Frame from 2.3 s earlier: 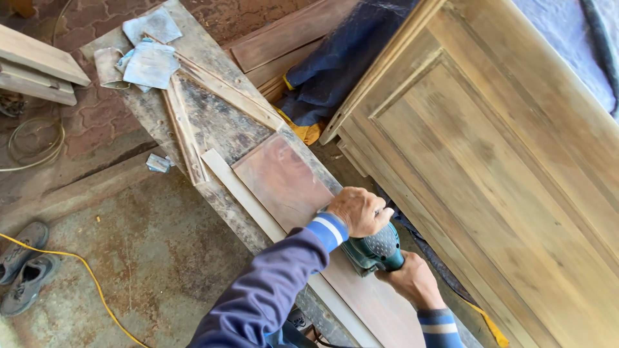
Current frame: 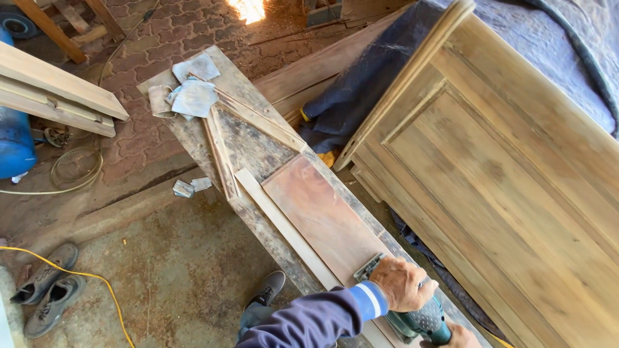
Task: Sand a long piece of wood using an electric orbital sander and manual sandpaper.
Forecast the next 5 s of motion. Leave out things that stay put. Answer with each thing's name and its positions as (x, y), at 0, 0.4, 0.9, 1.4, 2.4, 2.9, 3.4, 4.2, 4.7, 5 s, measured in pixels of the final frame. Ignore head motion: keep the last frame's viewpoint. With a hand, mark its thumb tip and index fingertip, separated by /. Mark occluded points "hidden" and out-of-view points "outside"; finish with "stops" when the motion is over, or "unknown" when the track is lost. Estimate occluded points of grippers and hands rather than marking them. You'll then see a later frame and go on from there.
teal electric orbital sander: (411, 311) (367, 247) (318, 198) (326, 226) outside outside (428, 338) (407, 330) outside outside
left hand: (435, 285)/(417, 284) (381, 212)/(367, 218) (326, 161)/(316, 172) (335, 190)/(323, 198) (369, 275)/(370, 241) (404, 281)/(393, 289) (475, 338)/(442, 322) (427, 307)/(409, 301) outside outside
right hand: (427, 345)/(431, 329) (381, 280)/(391, 274) (331, 226)/(337, 220) (332, 255)/(340, 250) outside outside outside outside outside outside

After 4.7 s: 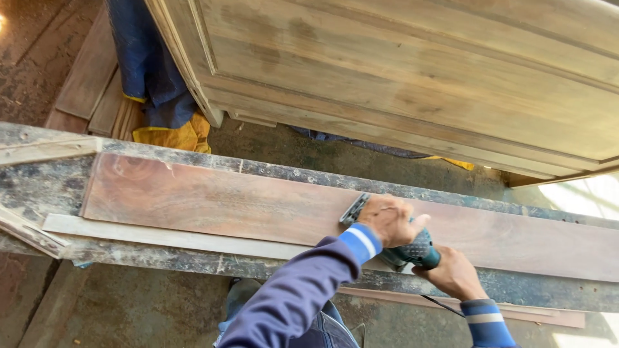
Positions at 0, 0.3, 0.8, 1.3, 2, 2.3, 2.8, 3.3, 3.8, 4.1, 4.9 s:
teal electric orbital sander: (401, 244) (445, 248) (441, 236) (357, 203) (217, 180) (161, 166) (111, 169) (110, 201) (157, 217) (226, 227) (400, 257)
left hand: (427, 216)/(404, 221) (473, 226)/(447, 230) (459, 209)/(437, 211) (359, 173)/(346, 179) (194, 143)/(192, 153) (135, 125)/(138, 137) (82, 131)/(89, 143) (81, 166)/(85, 178) (139, 181)/(137, 191) (212, 193)/(207, 202) (401, 230)/(383, 236)
right hand: (416, 271)/(423, 264) (460, 278)/(469, 272) (453, 258)/(465, 249) (378, 223)/(386, 211) (242, 196)/(250, 183) (187, 182)/(197, 168) (141, 188)/(155, 174) (135, 218)/(148, 203) (177, 235)/(187, 220) (244, 245)/(249, 228) (419, 275)/(423, 259)

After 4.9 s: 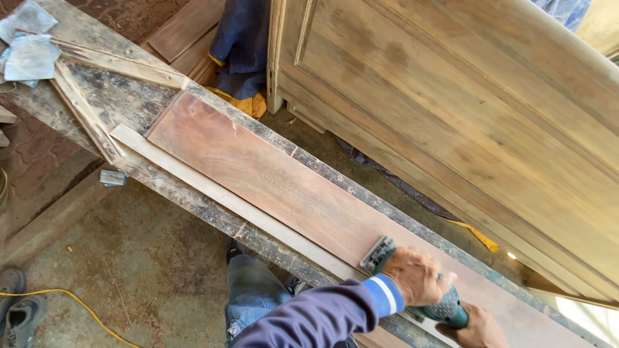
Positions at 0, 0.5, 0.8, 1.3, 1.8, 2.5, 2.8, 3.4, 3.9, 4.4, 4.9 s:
teal electric orbital sander: (430, 300) (448, 321) (431, 302) (359, 254) (274, 210) (186, 151) (181, 147) (267, 193) (369, 241) (341, 221) (245, 161)
left hand: (452, 274)/(427, 273) (469, 312)/(447, 297) (447, 287)/(429, 277) (366, 232)/(351, 229) (273, 167)/(264, 177) (174, 101)/(176, 113) (166, 95)/(171, 108) (260, 147)/(257, 167) (366, 199)/(356, 209) (338, 174)/(331, 189) (234, 110)/(234, 123)
right hand: (438, 325)/(445, 311) outside/(464, 332) (440, 331)/(444, 312) (372, 280)/(378, 266) (284, 232)/(295, 218) (199, 174)/(215, 167) (196, 170)/(211, 164) (282, 220)/(296, 211) (394, 274)/(400, 256) (364, 249)/(373, 237) (261, 185)/(273, 173)

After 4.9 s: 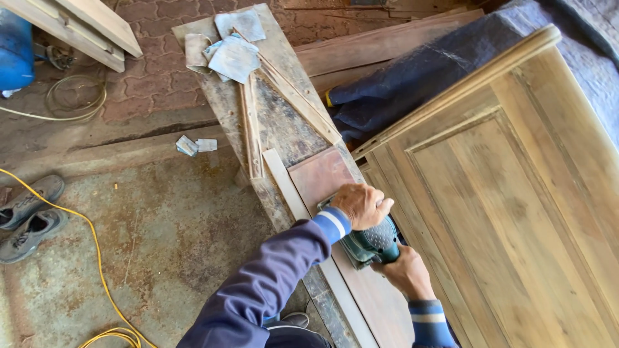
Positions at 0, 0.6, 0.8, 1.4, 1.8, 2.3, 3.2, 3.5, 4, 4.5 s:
teal electric orbital sander: (369, 239) (373, 159) (418, 198) outside outside outside outside outside outside outside
left hand: (391, 199)/(377, 204) (352, 143)/(337, 149) (362, 157)/(347, 159) (441, 330)/(448, 301) (393, 343)/(412, 311) (389, 339)/(408, 309) outside outside outside outside
right hand: (372, 266)/(382, 257) (339, 207)/(348, 203) (348, 222)/(352, 217) outside outside outside outside outside outside outside

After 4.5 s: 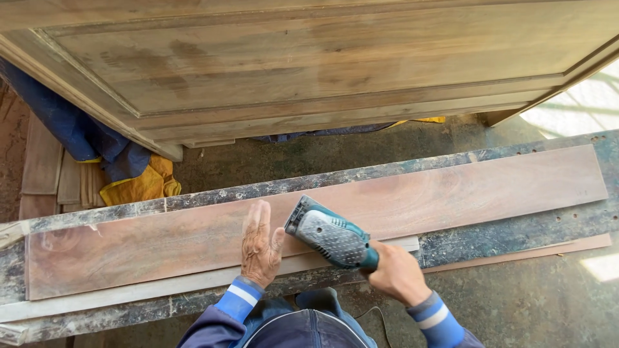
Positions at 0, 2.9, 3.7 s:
teal electric orbital sander: (329, 235) hidden (539, 202)
worn sandpaper with bright blue edge: hidden outside (110, 299)
left hand: (284, 232)/(267, 205) (3, 297)/(3, 285) (72, 332)/(117, 300)

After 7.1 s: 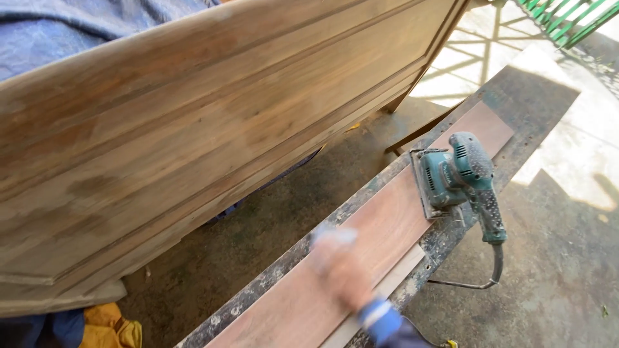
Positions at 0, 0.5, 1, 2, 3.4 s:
pale blue sandpaper sheet: (333, 240) (296, 314) (304, 284) outside (394, 261)
right hand: (330, 261)/(327, 247) (309, 314)/(298, 296) (302, 313)/(287, 291) outside/(286, 347) (393, 249)/(397, 239)

